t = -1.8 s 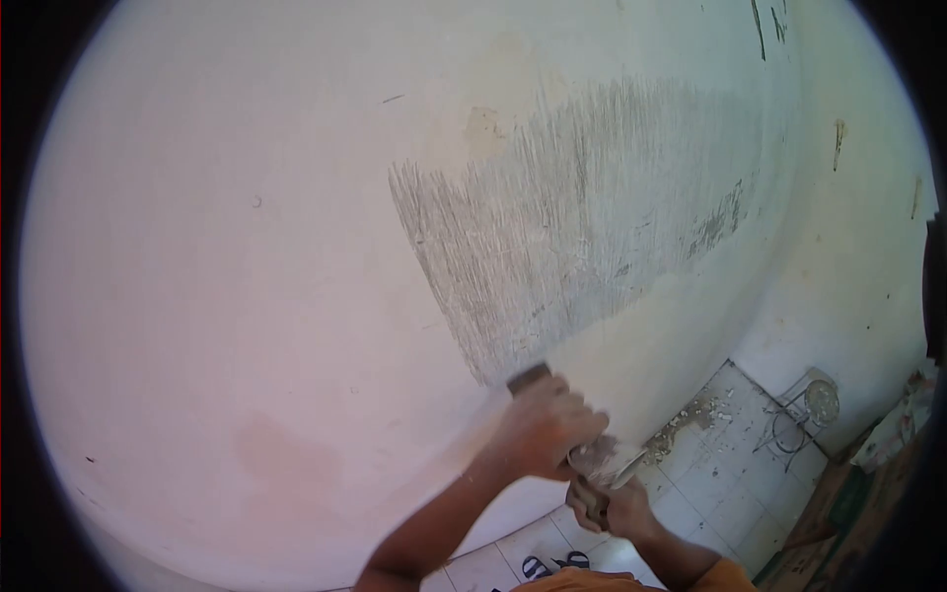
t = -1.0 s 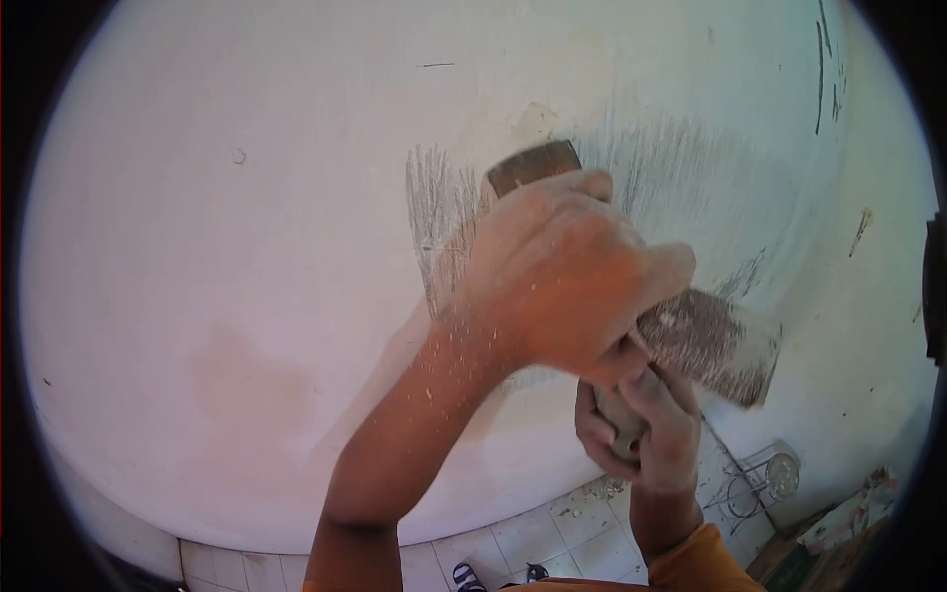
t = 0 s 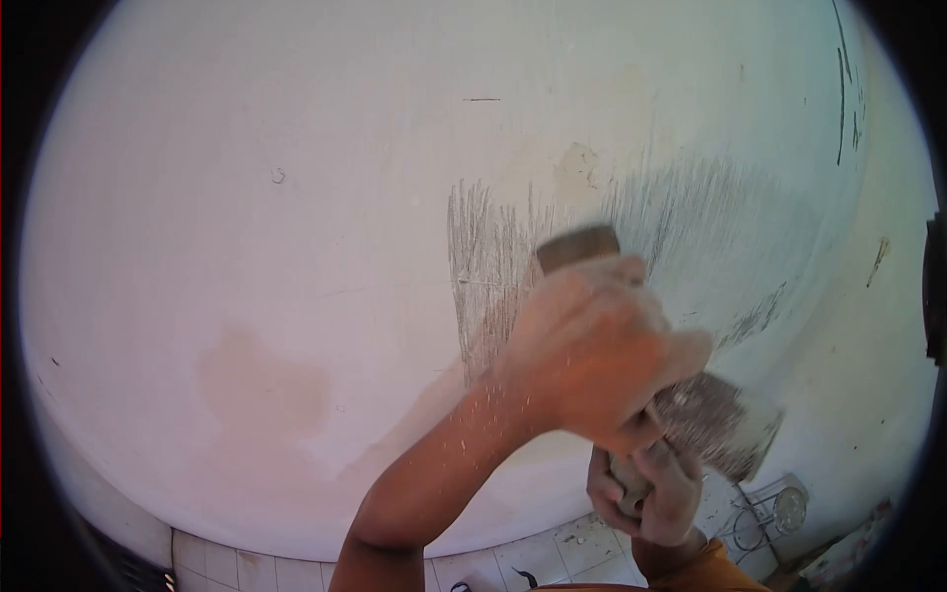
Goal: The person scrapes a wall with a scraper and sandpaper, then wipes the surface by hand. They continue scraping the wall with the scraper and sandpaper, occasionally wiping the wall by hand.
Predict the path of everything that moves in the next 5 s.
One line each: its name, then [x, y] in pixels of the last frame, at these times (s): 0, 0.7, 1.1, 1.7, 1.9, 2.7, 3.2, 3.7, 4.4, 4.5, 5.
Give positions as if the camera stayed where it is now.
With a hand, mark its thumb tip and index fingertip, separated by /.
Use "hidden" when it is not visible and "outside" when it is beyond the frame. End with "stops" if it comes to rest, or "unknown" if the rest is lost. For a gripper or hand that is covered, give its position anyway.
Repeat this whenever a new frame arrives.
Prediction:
metal scraper with green handle: [577, 249] [569, 221] [569, 197] [582, 190] [584, 209] outside outside outside outside outside [521, 490]
folded piece of sandpaper: [721, 423] [727, 407] [740, 392] [749, 377] [746, 393] [554, 562] [553, 590] outside outside outside [580, 559]
left hand: [633, 404]/[642, 369] [634, 384]/[643, 345] [638, 384]/[643, 349] [654, 359]/[658, 327] [647, 368]/[651, 332] [550, 579]/[545, 578] outside outside outside outside [551, 548]/[559, 542]
right hand: [640, 429]/[592, 418] [650, 406]/[597, 416] [633, 418]/[583, 416] [652, 411]/[608, 389] [652, 413]/[615, 385] [552, 584]/[557, 586] outside outside outside outside [544, 558]/[539, 563]

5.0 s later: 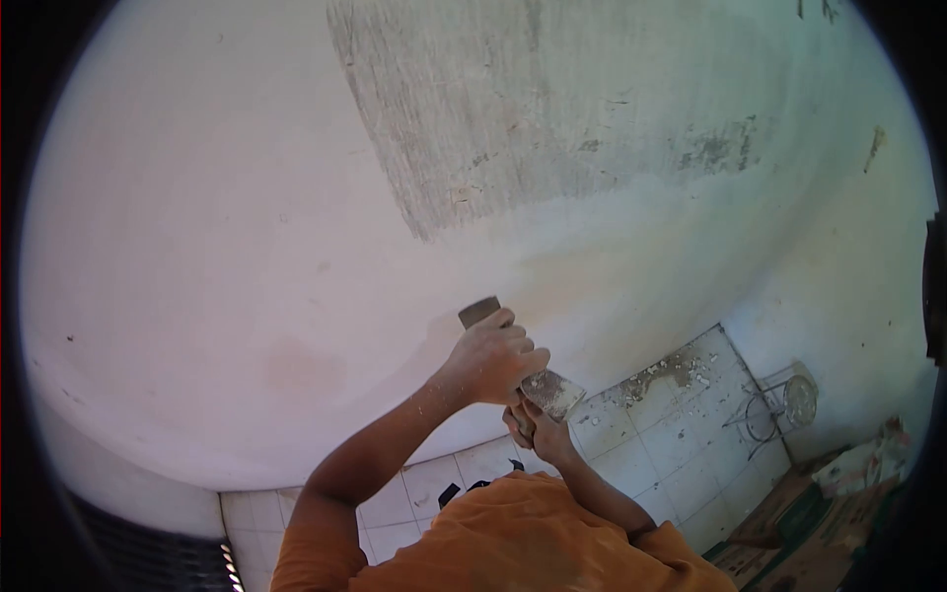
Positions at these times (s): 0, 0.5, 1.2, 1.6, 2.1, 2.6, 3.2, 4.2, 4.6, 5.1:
metal scraper with green handle: [481, 314] [462, 266] [463, 272] [463, 260] [466, 253] [468, 272] [467, 254] [465, 275] [462, 266] [455, 268]
folded piece of sandpaper: [553, 394] [546, 330] [540, 343] [541, 332] [540, 328] [550, 337] [540, 333] [526, 344] stops
left hand: [521, 382]/[525, 370] [505, 336]/[503, 316] [502, 340]/[504, 317] [506, 323]/[498, 306] [505, 315]/[498, 298] [506, 333]/[506, 313] [509, 319]/[499, 306] [501, 327]/[496, 314] [498, 317]/[490, 306] [498, 316]/[490, 307]
right hand: [518, 399]/[514, 405] [498, 343]/[494, 366] [492, 351]/[492, 375] [492, 357]/[489, 368] [492, 340]/[488, 355] [497, 352]/[496, 372] [497, 350]/[493, 358] [493, 367]/[490, 384] [491, 354]/[488, 373] [484, 360]/[483, 381]

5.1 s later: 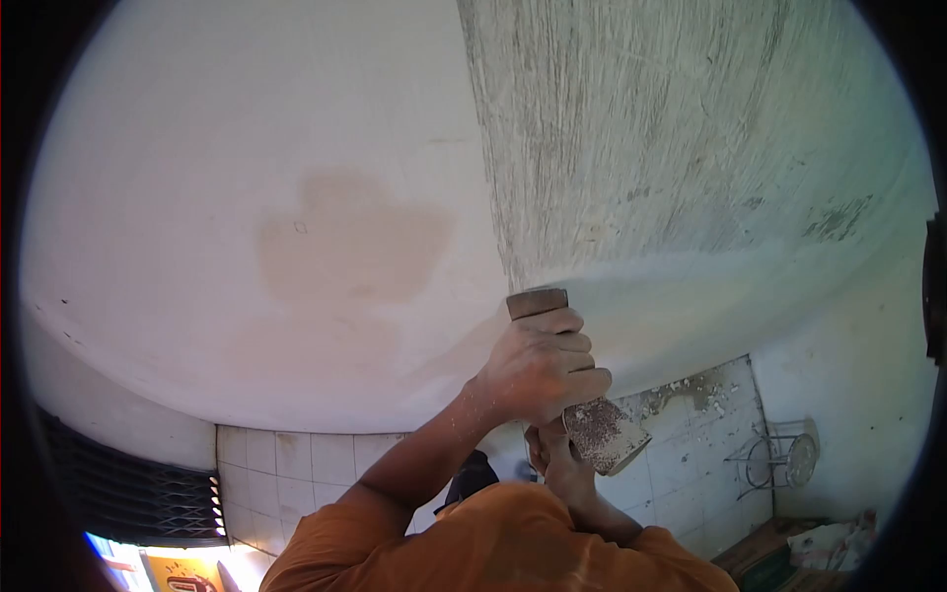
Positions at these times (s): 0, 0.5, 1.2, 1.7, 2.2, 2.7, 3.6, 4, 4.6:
metal scraper with green handle: [537, 303] [548, 302] [545, 312] [560, 295] [574, 286] [575, 276] [556, 296] [556, 278] [578, 272]
folded piece of sandpaper: [607, 435] [630, 427] [613, 434] [635, 435] [647, 432] [660, 423] [645, 421] [650, 418] [674, 415]
left hand: [588, 394]/[582, 383] [594, 396]/[595, 381] [581, 405]/[591, 391] [604, 388]/[603, 381] [613, 391]/[602, 379] [619, 382]/[607, 371] [612, 390]/[602, 378] [615, 375]/[607, 363] [630, 379]/[626, 361]
right hand: [547, 419]/[538, 438] [567, 418]/[556, 422] [548, 429]/[528, 440] [580, 409]/[557, 415] [589, 414]/[586, 405] [594, 412]/[588, 403] [575, 425]/[574, 415] [582, 399]/[574, 398] [592, 413]/[581, 409]

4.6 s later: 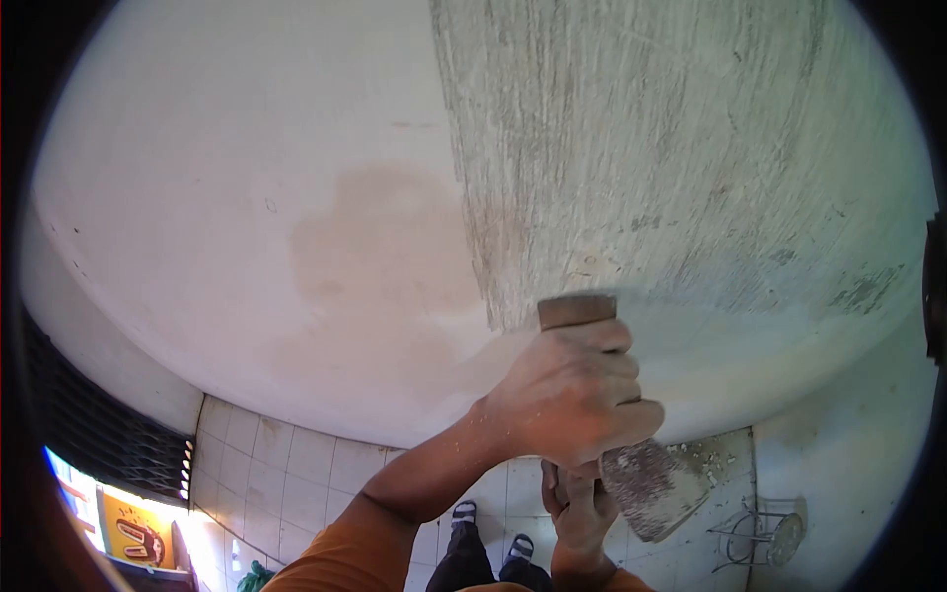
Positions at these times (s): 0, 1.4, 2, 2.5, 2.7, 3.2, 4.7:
metal scraper with green handle: [577, 311] [738, 475] [903, 274] [880, 269] [880, 267] [899, 285] [912, 294]
folded piece of sandpaper: [654, 488] [502, 467] outside [683, 175] outside [720, 184] [664, 171]
left hand: [612, 440]/[610, 418] [541, 482]/[461, 402] [729, 48]/outside [682, 214]/[660, 137] [705, 34]/outside [725, 211]/[693, 141] [714, 216]/[613, 118]
right hand: [565, 468]/[555, 462] [748, 523]/[727, 492] [885, 309]/[881, 269] [872, 312]/[867, 276] [873, 315]/[871, 277] [887, 324]/[886, 291] [895, 321]/[891, 288]

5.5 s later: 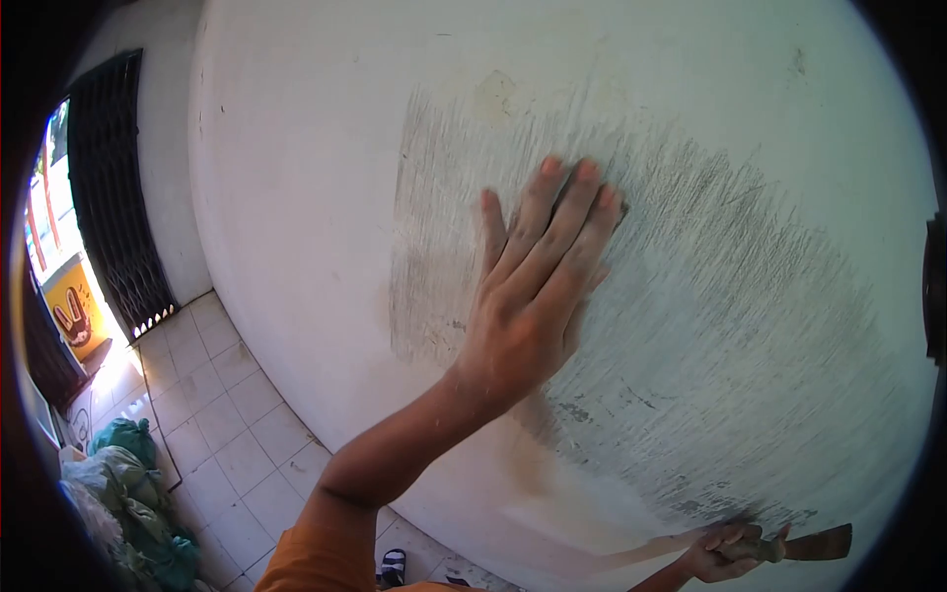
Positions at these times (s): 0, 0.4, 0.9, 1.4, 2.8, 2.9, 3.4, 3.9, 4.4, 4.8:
metal scraper with green handle: [793, 549] [793, 554] [807, 556] [784, 564] outside outside outside [243, 517] [192, 339] [218, 249]
folded piece of sandpaper: [570, 200] [547, 288] [559, 190] [660, 394] [750, 500] [699, 583] outside [308, 540] [435, 373] [451, 218]
left hand: [587, 262]/[608, 196] [545, 331]/[555, 275] [551, 273]/[580, 205] [646, 402]/[668, 355] [733, 521]/[764, 497] [673, 590]/[714, 572] outside [265, 533]/[289, 517] [211, 351]/[230, 367] [238, 268]/[253, 286]
right hand: [756, 557]/[768, 526] [751, 565]/[779, 534] [756, 567]/[793, 534] [747, 565]/[762, 531] outside outside outside [305, 543]/[309, 525] [413, 371]/[446, 355] [440, 257]/[445, 215]

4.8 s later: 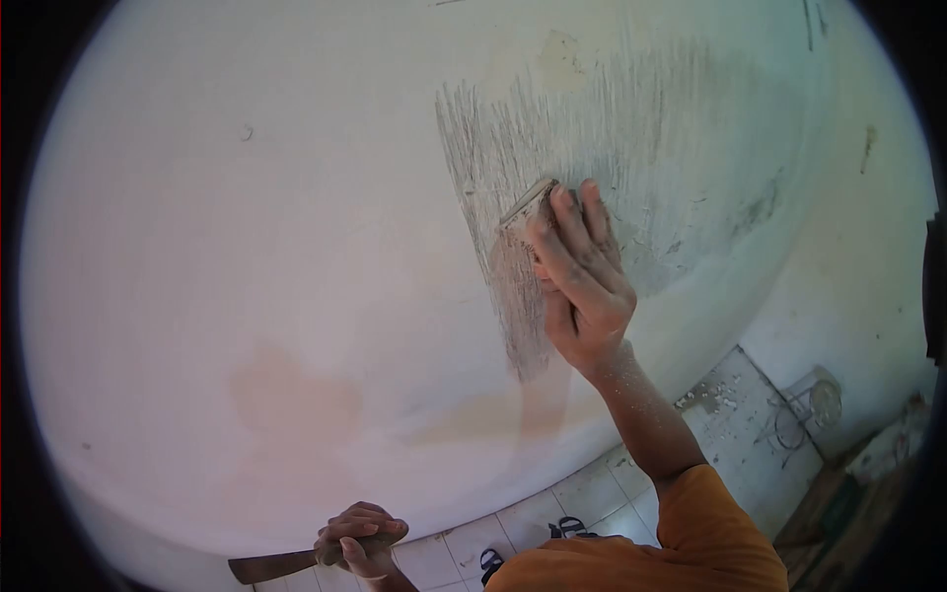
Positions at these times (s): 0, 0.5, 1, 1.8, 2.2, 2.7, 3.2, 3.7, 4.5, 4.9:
metal scraper with green handle: [302, 561] [305, 499] hidden hidden hidden hidden hidden hidden [524, 562] [568, 579]
folded piece of sandpaper: [530, 216] [535, 211] [539, 212] [532, 252] [546, 310] [504, 142] [540, 323] [633, 178] hidden hidden
left hand: [341, 541]/[366, 529] [331, 495]/[340, 471] [335, 494]/[344, 470] [334, 487]/[341, 460] [331, 487]/[340, 467] [323, 503]/[338, 494] [370, 555]/[385, 544] [427, 588]/[441, 576] [532, 569]/[549, 550] [575, 578]/[590, 567]
right hand: [555, 255]/[532, 216] [527, 259]/[534, 211] [526, 273]/[523, 225] [502, 294]/[494, 239] [511, 322]/[506, 284] [488, 268]/[482, 222] [516, 344]/[503, 302] [616, 239]/[608, 181] [576, 580]/[568, 562] outside/[589, 589]

